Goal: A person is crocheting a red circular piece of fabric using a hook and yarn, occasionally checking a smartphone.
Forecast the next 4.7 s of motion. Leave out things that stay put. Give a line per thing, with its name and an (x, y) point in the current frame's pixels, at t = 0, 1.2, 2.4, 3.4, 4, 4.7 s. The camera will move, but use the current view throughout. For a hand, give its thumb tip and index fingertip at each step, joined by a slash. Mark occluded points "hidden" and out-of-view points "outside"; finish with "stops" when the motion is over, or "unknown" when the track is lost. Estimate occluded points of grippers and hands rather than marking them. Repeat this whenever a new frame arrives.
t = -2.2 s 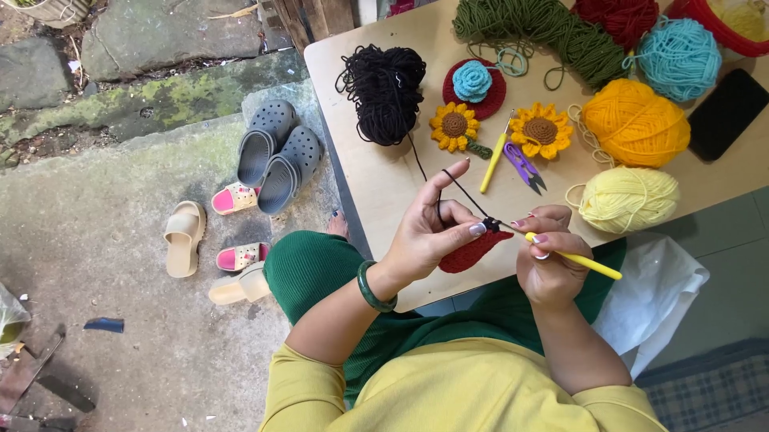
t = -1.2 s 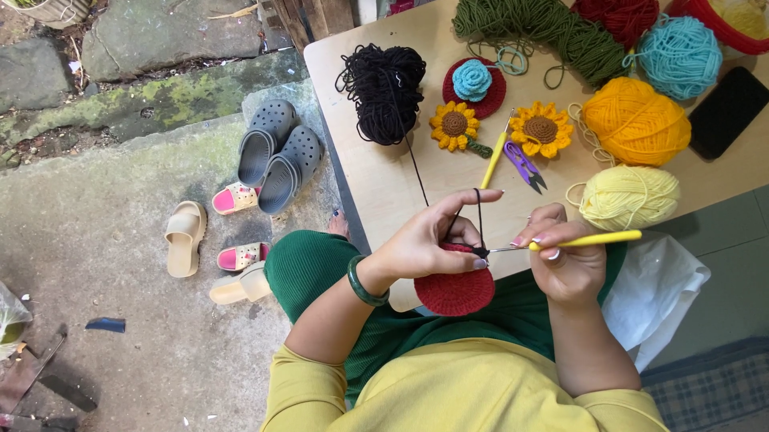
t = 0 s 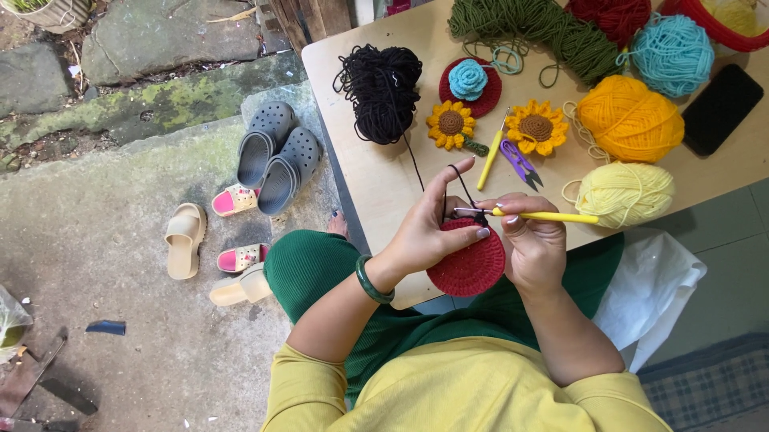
yellow-handled crochet hook: (541, 216) (541, 203) (559, 247) (539, 256) (561, 243) (522, 250)
red crocheted circle with black stitches: (465, 258) (471, 239) (450, 265) (455, 263) (450, 261) (467, 222)
black yarn ball: (381, 92) (381, 92) (401, 100) stops
left hand: (484, 238)/(468, 159) (472, 218)/(460, 153) (471, 233)/(464, 163) (475, 237)/(474, 169) (471, 233)/(475, 172) (483, 223)/(479, 172)
right hand: (505, 213)/(500, 210) (519, 200)/(509, 195) (524, 241)/(522, 241) (504, 242)/(499, 243) (529, 236)/(527, 237) (496, 223)/(490, 228)

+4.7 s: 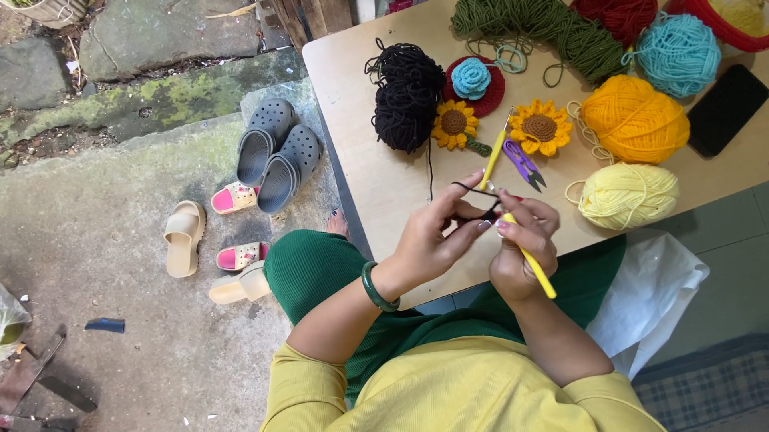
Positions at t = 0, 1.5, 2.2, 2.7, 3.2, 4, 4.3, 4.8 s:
yellow-handled crochet hook: (526, 252) (568, 201) (573, 206) (566, 235) (525, 266) (561, 265) (571, 237) (571, 212)
red crocheted circle with black stitches: (471, 223) (469, 240) (464, 244) (464, 242) (464, 247) (458, 245) (472, 233) (472, 237)
left hand: (487, 224)/(484, 172) (476, 219)/(479, 167) (469, 222)/(487, 175) (469, 220)/(484, 173) (478, 220)/(478, 166) (468, 227)/(478, 174) stops
right hand: (501, 224)/(494, 229) (540, 205)/(534, 200) (530, 214)/(521, 219) (514, 228)/(507, 229) (489, 232)/(487, 232) (513, 254)/(509, 247) (532, 236)/(522, 231) (548, 214)/(533, 212)

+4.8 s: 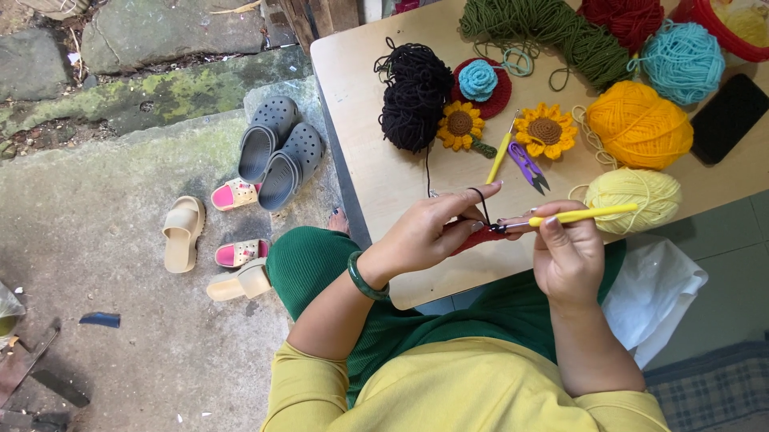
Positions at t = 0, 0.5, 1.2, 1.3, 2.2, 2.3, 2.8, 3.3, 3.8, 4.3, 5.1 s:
yellow-handled crochet hook: (577, 215) (565, 237) (554, 244) (555, 244) (564, 252) (565, 252) (572, 255) (577, 260) (582, 254) (572, 252) (580, 255)
red crocheted circle with black stitches: (478, 238) (466, 253) (470, 232) (471, 236) (468, 251) (467, 250) (466, 234) (467, 241) (466, 248) (467, 244) (464, 250)
left hand: (474, 224)/(494, 187) (483, 246)/(497, 186) (486, 239)/(495, 185) (486, 234)/(495, 182) (485, 233)/(486, 178) (483, 235)/(484, 179) (485, 240)/(496, 187) (482, 247)/(500, 195) (473, 252)/(498, 207) (479, 249)/(492, 183) (472, 255)/(500, 200)
right hand: (555, 217)/(539, 214) (538, 235)/(532, 230) (523, 235)/(513, 236) (526, 234)/(516, 237) (534, 241)/(530, 244) (533, 244)/(531, 244) (535, 250)/(535, 250) (539, 254)/(534, 260) (546, 255)/(539, 256) (536, 250)/(534, 249) (539, 254)/(535, 256)

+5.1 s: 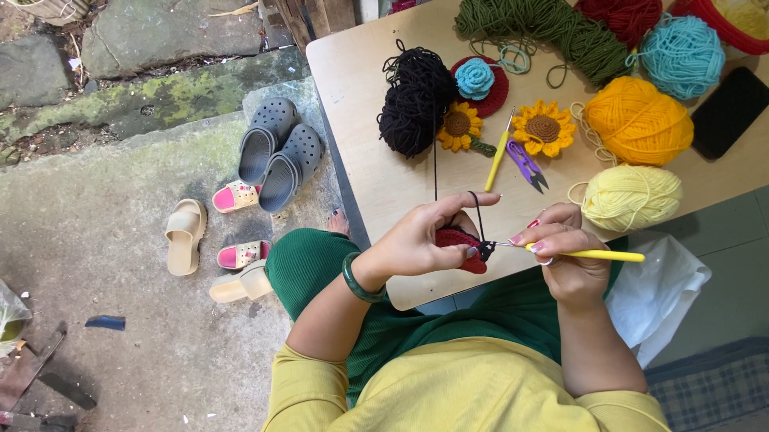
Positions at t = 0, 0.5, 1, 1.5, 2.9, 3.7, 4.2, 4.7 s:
yellow-handled crochet hook: (579, 253) (577, 245) (576, 256) (571, 228) (561, 241) (516, 277) (558, 218) (565, 224)
red crocheted circle with black stitches: (461, 250) (465, 245) (463, 251) (465, 248) (472, 251) (478, 255) (476, 250) (479, 247)
left hand: (469, 255)/(497, 198) (472, 250)/(493, 190) (468, 255)/(498, 198) (471, 255)/(501, 202) (488, 241)/(490, 178) (488, 228)/(483, 178) (477, 218)/(487, 176) (487, 231)/(487, 174)
right hand: (538, 252)/(533, 254) (543, 245)/(535, 246) (537, 256)/(532, 258) (549, 236)/(542, 236) (543, 242)/(534, 241) (495, 248)/(486, 258) (543, 225)/(536, 226) (540, 224)/(535, 226)

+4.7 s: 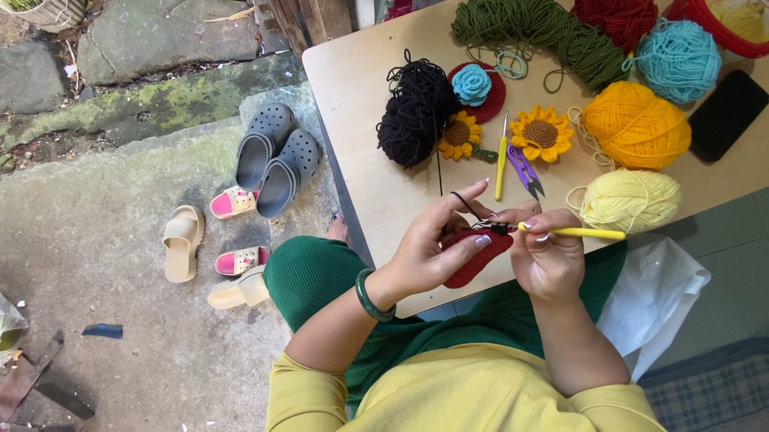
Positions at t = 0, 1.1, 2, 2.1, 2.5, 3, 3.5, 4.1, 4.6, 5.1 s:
yellow-handled crochet hook: (562, 232) (566, 211) (551, 272) (540, 281) (511, 290) (559, 295) (573, 256) (556, 231) (552, 276) (537, 287)
red crocheted circle with black stitches: (476, 256) (462, 278) (467, 262) (469, 261) (470, 276) (456, 271) (471, 244) (463, 262) (457, 268) (475, 240)
left hand: (484, 240)/(483, 183) (477, 247)/(494, 198) (480, 235)/(486, 192) (484, 237)/(487, 191) (490, 248)/(494, 198) (473, 249)/(486, 199) (464, 234)/(488, 202) (486, 255)/(497, 205) (476, 262)/(495, 220) (504, 246)/(509, 205)
right hand: (538, 232)/(532, 234) (553, 228)/(537, 233) (504, 252)/(497, 251) (496, 256)/(495, 255) (489, 259)/(487, 268) (515, 278)/(510, 275) (533, 255)/(516, 253) (541, 237)/(530, 234) (512, 265)/(504, 268) (507, 254)/(501, 259)

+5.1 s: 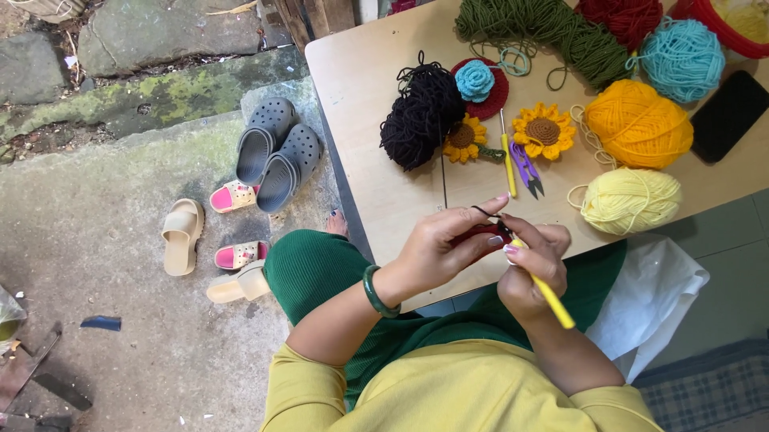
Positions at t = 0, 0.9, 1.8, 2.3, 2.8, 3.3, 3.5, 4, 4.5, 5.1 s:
yellow-handled crochet hook: (540, 283) (568, 249) (574, 256) (581, 251) (563, 247) (541, 272) (520, 283) (556, 268) (563, 269) (570, 256)
red crocheted circle with black stitches: (478, 235) (466, 246) (466, 247) (467, 249) (471, 255) (472, 249) (473, 258) (470, 253) (463, 252) (455, 252)
left hand: (507, 242)/(513, 200) (484, 243)/(490, 190) (479, 251)/(492, 207) (479, 252)/(495, 212) (492, 248)/(500, 208) (495, 247)/(498, 208) (500, 243)/(503, 196) (489, 243)/(493, 196) (484, 245)/(493, 203) (474, 249)/(494, 220)
right hand: (509, 249)/(503, 255) (533, 243)/(533, 244) (537, 251)/(535, 255) (549, 250)/(542, 250) (539, 243)/(535, 242) (505, 254)/(504, 255) (494, 254)/(494, 257) (519, 251)/(521, 253) (524, 253)/(526, 257) (532, 249)/(529, 253)

